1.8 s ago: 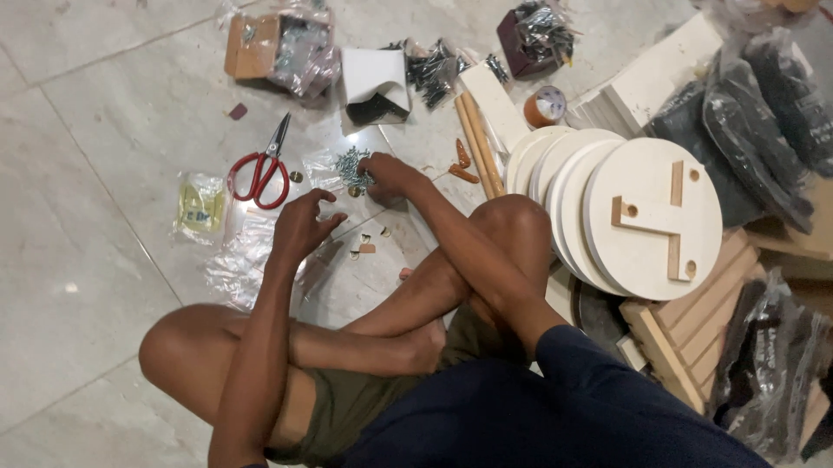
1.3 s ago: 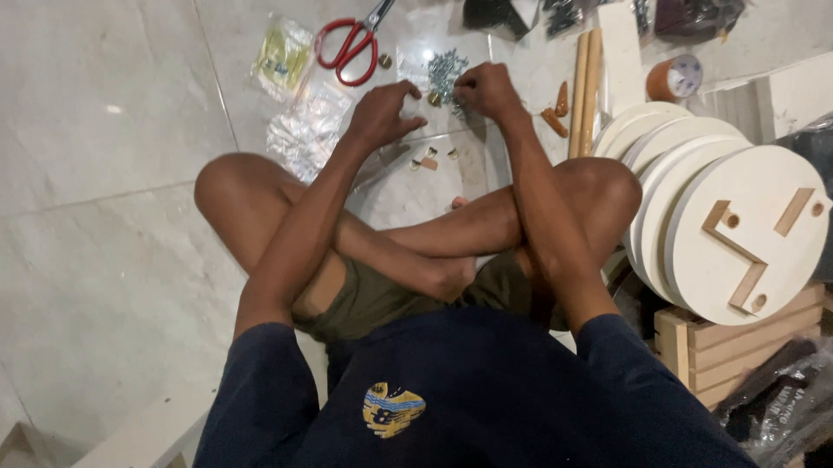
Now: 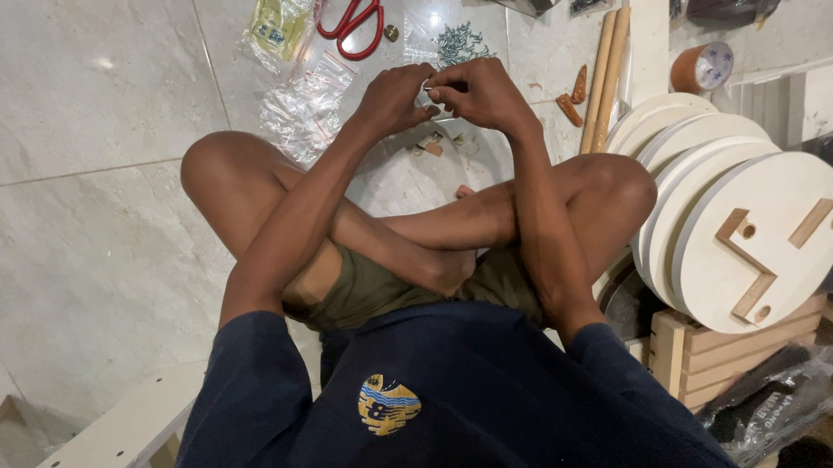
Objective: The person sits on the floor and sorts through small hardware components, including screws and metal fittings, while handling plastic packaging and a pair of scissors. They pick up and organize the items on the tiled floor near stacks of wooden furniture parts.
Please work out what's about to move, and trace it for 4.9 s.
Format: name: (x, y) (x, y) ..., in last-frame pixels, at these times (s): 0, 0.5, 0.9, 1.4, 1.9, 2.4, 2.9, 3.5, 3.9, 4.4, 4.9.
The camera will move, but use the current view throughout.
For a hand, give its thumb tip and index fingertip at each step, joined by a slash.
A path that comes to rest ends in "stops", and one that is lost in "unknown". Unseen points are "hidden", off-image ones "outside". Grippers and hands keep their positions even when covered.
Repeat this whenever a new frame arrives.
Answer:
small clear zip bag: (424, 99) (427, 93) (426, 95) (432, 90) (427, 92) (426, 90) (424, 92) (419, 85) (434, 70) (426, 85) (425, 75)
left hand: (434, 109)/(430, 88) (436, 111)/(434, 82) (433, 110)/(434, 82) (433, 106)/(438, 79) (433, 109)/(435, 75) (435, 107)/(434, 76) (448, 81)/(408, 64) (421, 45)/(404, 65) (437, 61)/(426, 58) (428, 73)/(419, 73) (422, 62)/(418, 59)
right hand: (432, 92)/(426, 94) (437, 87)/(428, 81) (473, 100)/(478, 85) (472, 89)/(469, 86) (433, 76)/(430, 68) (433, 79)/(429, 68) (437, 108)/(425, 65) (425, 85)/(426, 79) (441, 67)/(439, 64) (434, 78)/(434, 76) (436, 66)/(437, 62)

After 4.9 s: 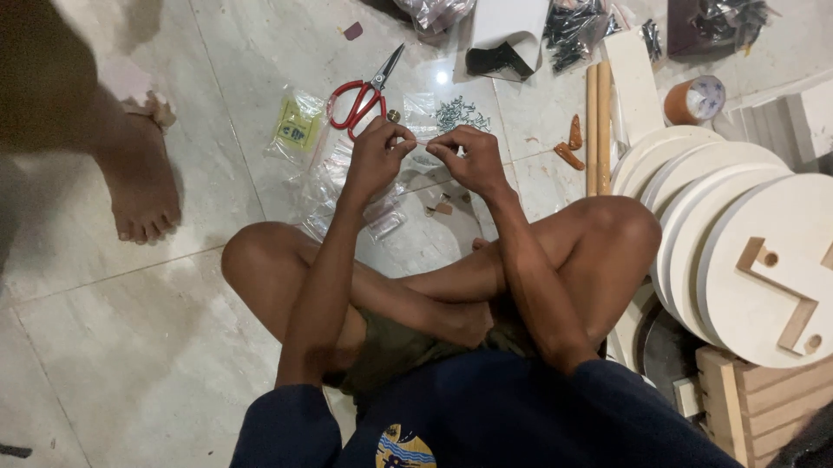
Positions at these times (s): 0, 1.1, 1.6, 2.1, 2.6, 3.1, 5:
small clear zip bag: (419, 153) (352, 88) (346, 89) (338, 78) (337, 77) (342, 80) (333, 78)
large clear plastic bag of screw packets: hidden outside outside outside (461, 2) (437, 11) hidden
left hand: (415, 143)/(412, 141) (352, 85)/(350, 80) (351, 82)/(349, 73) (342, 73)/(340, 64) (343, 71)/(343, 60) (350, 79)/(350, 67) (338, 75)/(337, 63)

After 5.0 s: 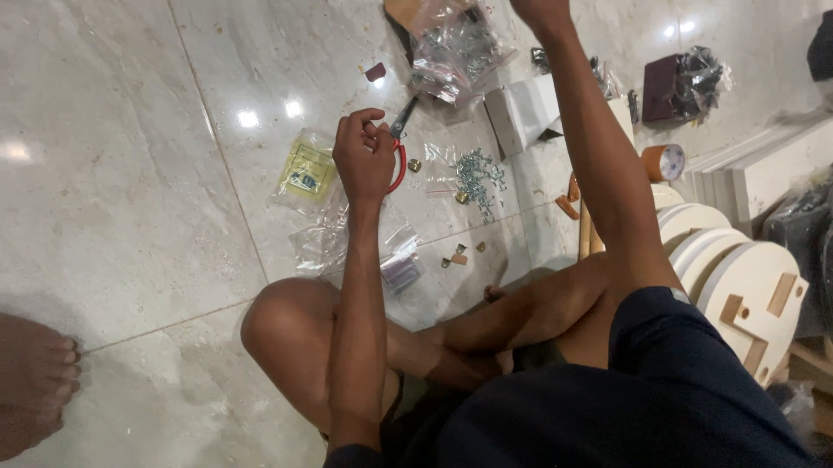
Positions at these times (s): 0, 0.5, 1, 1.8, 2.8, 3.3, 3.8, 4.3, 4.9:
small clear zip bag: (376, 130) (373, 121) (371, 117) hidden (361, 128) (356, 128) (368, 127) (393, 134) (388, 131)
small maroon cardboard box with brown flap: (419, 29) (419, 29) (419, 29) (445, 26) (460, 20) (462, 17) (453, 19) (450, 10) (451, 6)
left hand: (381, 128)/(383, 116) (379, 118)/(381, 105) (377, 115)/(378, 103) (378, 119)/(380, 107) (372, 124)/(371, 107) (367, 125)/(364, 109) (377, 131)/(376, 114) (397, 140)/(398, 124) (393, 141)/(396, 123)

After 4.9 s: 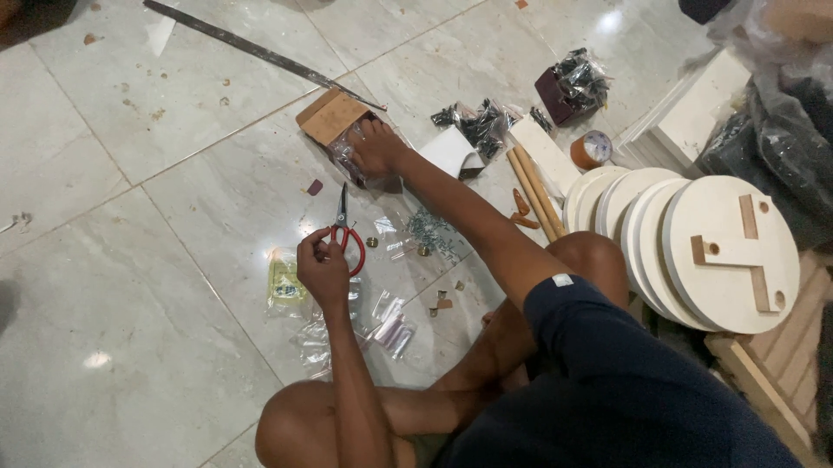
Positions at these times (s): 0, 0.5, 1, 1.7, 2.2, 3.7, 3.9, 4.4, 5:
small clear zip bag: (325, 242) (325, 244) (324, 253) (331, 271) (337, 270) (345, 279) (346, 287) (378, 305) (417, 313)
large clear plastic bag of screw packets: (350, 147) (352, 151) (355, 152) (367, 154) (353, 145) (367, 141) stops
small maroon cardboard box with brown flap: (345, 133) (346, 139) (348, 138) (363, 141) (358, 132) (367, 131) (392, 144) stops
left hand: (333, 248)/(329, 234) (329, 245)/(325, 232) (322, 258)/(327, 244) (333, 274)/(335, 259) (338, 273)/(340, 255) (344, 285)/(348, 262) (349, 298)/(348, 275) (382, 310)/(375, 300) (416, 309)/(402, 310)
right hand: (349, 156)/(357, 145) (358, 151)/(344, 130) (356, 154)/(348, 137) (399, 192)/(355, 143) (350, 148)/(354, 131) (360, 178)/(354, 136) (379, 199)/(371, 169) (450, 292)/(442, 289) (424, 301)/(416, 292)

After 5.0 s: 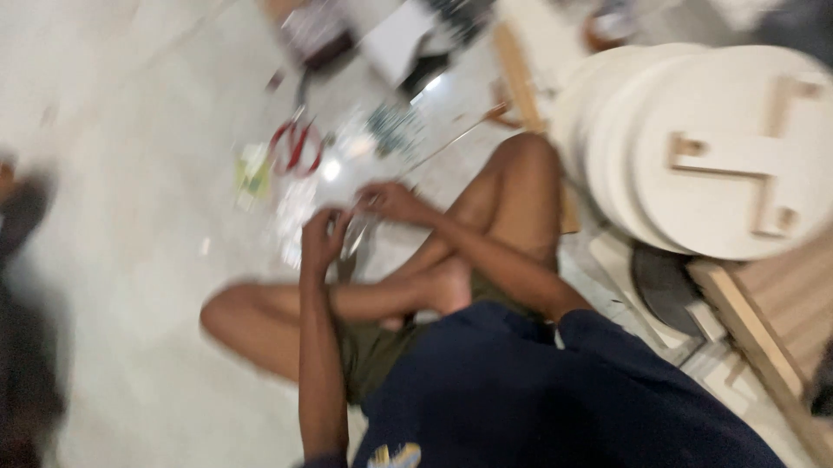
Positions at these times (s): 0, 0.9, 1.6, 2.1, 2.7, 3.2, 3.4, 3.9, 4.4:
left hand: (350, 214)/(342, 215) (366, 226)/(357, 207) (347, 206)/(359, 215) (348, 205)/(356, 213) (340, 198)/(352, 211) (339, 199)/(353, 207) (340, 197)/(353, 204) (360, 202)/(353, 216) (359, 207)/(357, 222)
right hand: (360, 207)/(356, 197) (356, 208)/(370, 220) (352, 212)/(351, 201) (356, 213)/(358, 203) (354, 204)/(350, 187) (352, 206)/(353, 196) (352, 204)/(349, 193) (351, 204)/(351, 199) (355, 198)/(362, 198)

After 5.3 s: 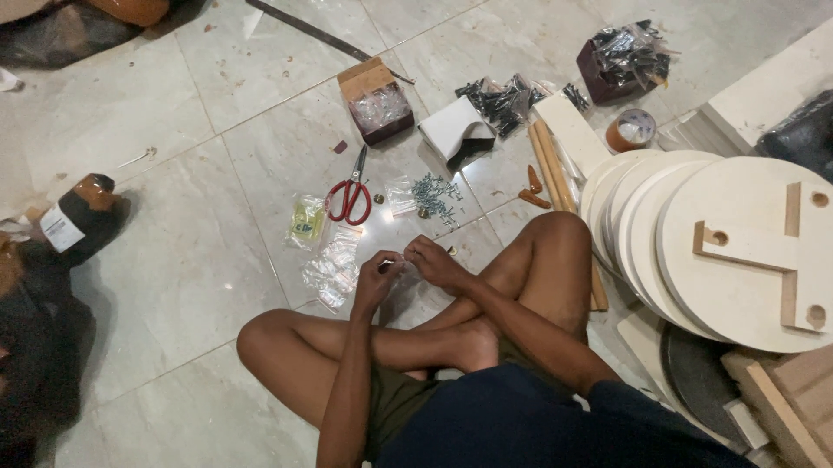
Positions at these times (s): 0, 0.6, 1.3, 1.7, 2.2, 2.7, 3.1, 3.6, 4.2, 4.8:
small clear zip bag: (404, 268) (411, 276) (411, 268) (403, 267) (407, 264) (408, 251) (397, 260) stops
left hand: (400, 262)/(402, 258) (406, 267)/(407, 265) (410, 263)/(405, 263) (422, 281)/(393, 237) (417, 274)/(404, 239) (415, 262)/(398, 248) (423, 267)/(399, 242) stops
right hand: (405, 252)/(406, 258) (409, 285)/(418, 279) (411, 281)/(418, 272) (410, 287)/(413, 266) (419, 282)/(409, 268) (428, 253)/(410, 241) (434, 212)/(427, 201) (439, 211)/(437, 206) (437, 208)/(438, 216) (402, 254)/(398, 245)

